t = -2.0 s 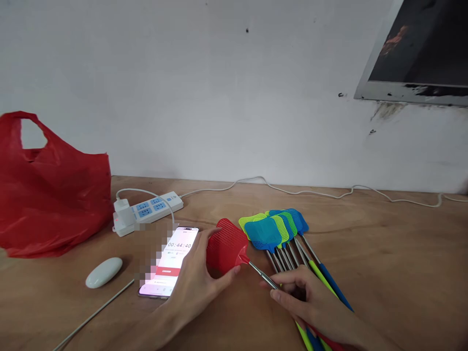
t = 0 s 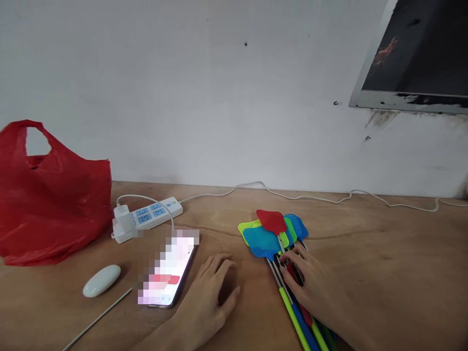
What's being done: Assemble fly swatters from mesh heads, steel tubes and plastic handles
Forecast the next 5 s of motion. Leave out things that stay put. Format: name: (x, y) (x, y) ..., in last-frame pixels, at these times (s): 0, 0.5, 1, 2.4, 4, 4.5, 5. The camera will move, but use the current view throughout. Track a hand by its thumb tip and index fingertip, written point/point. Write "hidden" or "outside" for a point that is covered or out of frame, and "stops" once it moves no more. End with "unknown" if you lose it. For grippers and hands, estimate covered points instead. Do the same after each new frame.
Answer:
red mesh swatter head: (271, 221) (255, 224) stops
steel tube with red handle: (295, 276) (281, 262) stops
blue mesh swatter head: (297, 225) (297, 225) (309, 224) (239, 248) (309, 242) (318, 233) (320, 231)
steel tube: (310, 254) (310, 254) (317, 250) (278, 276) (268, 273) (274, 263) (274, 264)
blue plastic handle: (337, 294) (337, 294) (333, 300) (298, 305) hidden hidden hidden
left hand: (234, 287)/(240, 275) (234, 290)/(241, 278) (233, 292)/(240, 281) (232, 255)/(231, 267) unknown
right hand: (286, 265)/(281, 265) (316, 253)/(310, 249) (318, 253)/(314, 246) (273, 294)/(273, 291) (276, 264)/(276, 266) (286, 256)/(287, 258) (291, 251)/(292, 251)

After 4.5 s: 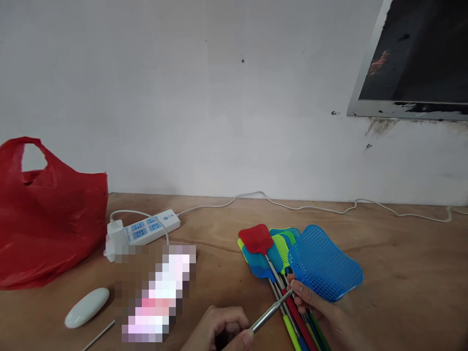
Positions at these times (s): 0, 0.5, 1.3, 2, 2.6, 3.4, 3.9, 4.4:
blue mesh swatter head: (324, 263) (326, 261) (305, 263) (298, 261) (317, 296) (316, 282) (290, 268) (284, 255)
steel tube: (271, 312) (272, 306) (248, 311) (246, 309) (248, 331) (244, 312) (237, 297) (236, 287)
blue plastic handle: hidden hidden hidden outside outside (203, 338) (208, 317) (210, 306)
right hand: (290, 279)/(292, 282) (295, 274)/(297, 273) (304, 262)/(309, 274) (301, 261)/(306, 244) (323, 305)/(325, 275) (326, 285)/(323, 265) (301, 270)/(298, 252) (289, 255)/(290, 242)

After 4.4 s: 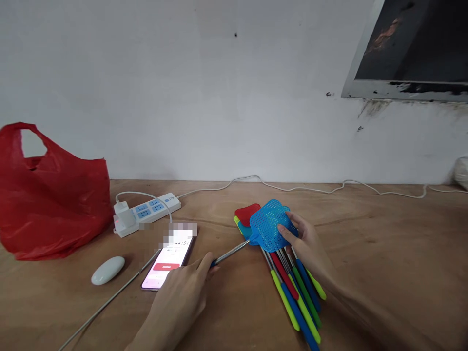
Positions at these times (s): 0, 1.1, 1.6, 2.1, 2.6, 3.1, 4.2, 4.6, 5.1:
blue mesh swatter head: (272, 225) (283, 222) (257, 225) (269, 225) (282, 225) (292, 228) (286, 222) (251, 225) (242, 237)
steel tube: (232, 252) (246, 247) (232, 254) (239, 259) (249, 263) (255, 263) (258, 263) (281, 260) (281, 273)
blue plastic handle: (211, 265) (221, 268) (212, 280) (217, 285) (226, 288) (231, 288) (238, 291) (324, 311) (320, 314)
left hand: (205, 270)/(210, 276) (213, 277)/(216, 281) (221, 271)/(217, 287) (226, 276)/(222, 291) (232, 288)/(228, 298) (233, 290)/(229, 300) (238, 291)/(232, 309) (224, 235)/(220, 252) (233, 232)/(228, 247)
right hand: (276, 224)/(278, 215) (289, 219)/(290, 227) (287, 220)/(280, 216) (279, 227)/(283, 217) (269, 240)/(264, 241) (265, 251)/(259, 252) (273, 237)/(267, 243) (268, 243)/(267, 259) (261, 255)/(273, 281)

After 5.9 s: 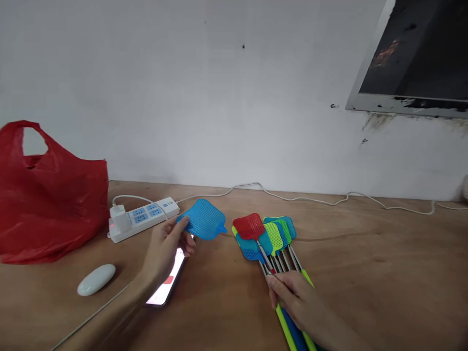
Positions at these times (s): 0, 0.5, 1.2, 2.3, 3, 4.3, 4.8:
blue mesh swatter head: (203, 219) (209, 249) stops
steel tube: (278, 286) (285, 276) (287, 274) (277, 264) (273, 263) (281, 276) (301, 293)
blue plastic handle: (313, 344) (311, 337) (275, 326) (244, 289) (240, 289) hidden hidden
left hand: (202, 223)/(198, 237) (205, 233)/(201, 234) (214, 268)/(224, 260) (249, 294)/(233, 314) (240, 298)/(238, 301) (200, 268)/(204, 265) (227, 292)/(229, 301)
right hand: (263, 269)/(273, 306) (273, 251)/(275, 277) (287, 242)/(282, 263) (282, 254)/(278, 262) (277, 255)/(267, 262) (286, 247)/(281, 256) (283, 251)/(279, 241)

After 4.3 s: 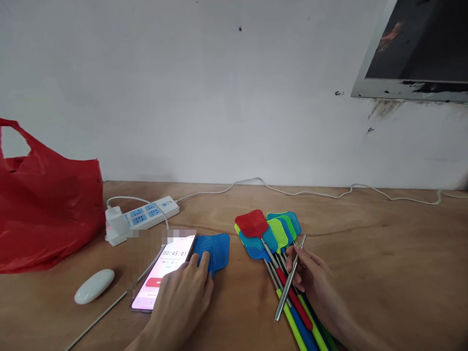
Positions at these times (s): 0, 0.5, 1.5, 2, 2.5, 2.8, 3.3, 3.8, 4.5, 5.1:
red mesh swatter head: (252, 223) (252, 223) (252, 223) (252, 223) (252, 223) (252, 224) (256, 222) (256, 213) (261, 229) (264, 228)
steel tube with red handle: (282, 275) (282, 275) (282, 275) (282, 275) (282, 275) (283, 284) (289, 287) (294, 291) (319, 330) hidden
steel tube: (290, 279) (313, 297) (282, 295) (247, 305) (247, 305) (244, 307) (237, 314) (272, 304) stops
left hand: (202, 270)/(206, 265) (231, 294)/(234, 303) (227, 289)/(237, 265) (225, 285)/(234, 263) (227, 288)/(235, 274) (237, 308)/(228, 311) (237, 300)/(233, 315) (234, 299)/(237, 312) (224, 269)/(225, 265) (228, 265)/(230, 281)
right hand: (292, 246)/(287, 255) (289, 250)/(283, 239) (275, 264)/(279, 236) (280, 265)/(271, 261) (280, 273)/(273, 264) (282, 273)/(273, 259) (283, 267)/(276, 258) (283, 264)/(280, 252) (282, 258)/(274, 270) (289, 254)/(285, 273)

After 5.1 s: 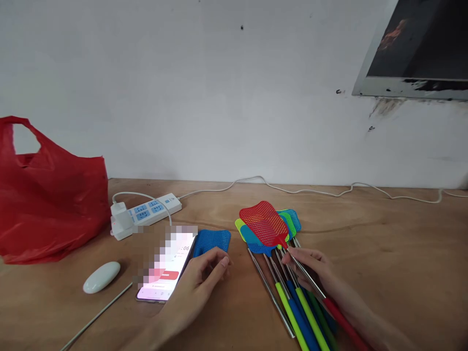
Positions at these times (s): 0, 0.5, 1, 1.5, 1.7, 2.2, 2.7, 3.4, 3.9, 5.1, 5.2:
red mesh swatter head: (264, 223) (308, 228) (306, 236) (318, 227) (316, 227) (318, 229) (300, 240) (274, 261) (324, 226) (239, 249) (239, 249)
steel tube with red handle: (324, 298) (257, 286) (252, 304) (250, 305) (247, 304) (244, 297) (242, 299) (240, 295) (238, 291) (220, 320) (223, 320)
left hand: (229, 258)/(231, 274) (253, 297)/(250, 304) (258, 306)/(244, 323) (261, 302)/(239, 327) (258, 300)/(238, 326) (254, 293)/(249, 319) (256, 298)/(245, 322) (256, 283)/(248, 311) (249, 283)/(240, 315) (239, 268)/(234, 294) (240, 267)/(236, 293)
right hand: (288, 247)/(285, 266) (286, 248)/(280, 255) (280, 268)/(281, 271) (294, 252)/(297, 255) (293, 252)/(297, 256) (302, 239)/(302, 245) (281, 257)/(284, 279) (271, 266)/(279, 290) (314, 236)/(326, 252) (281, 252)/(274, 241) (280, 253)/(272, 250)

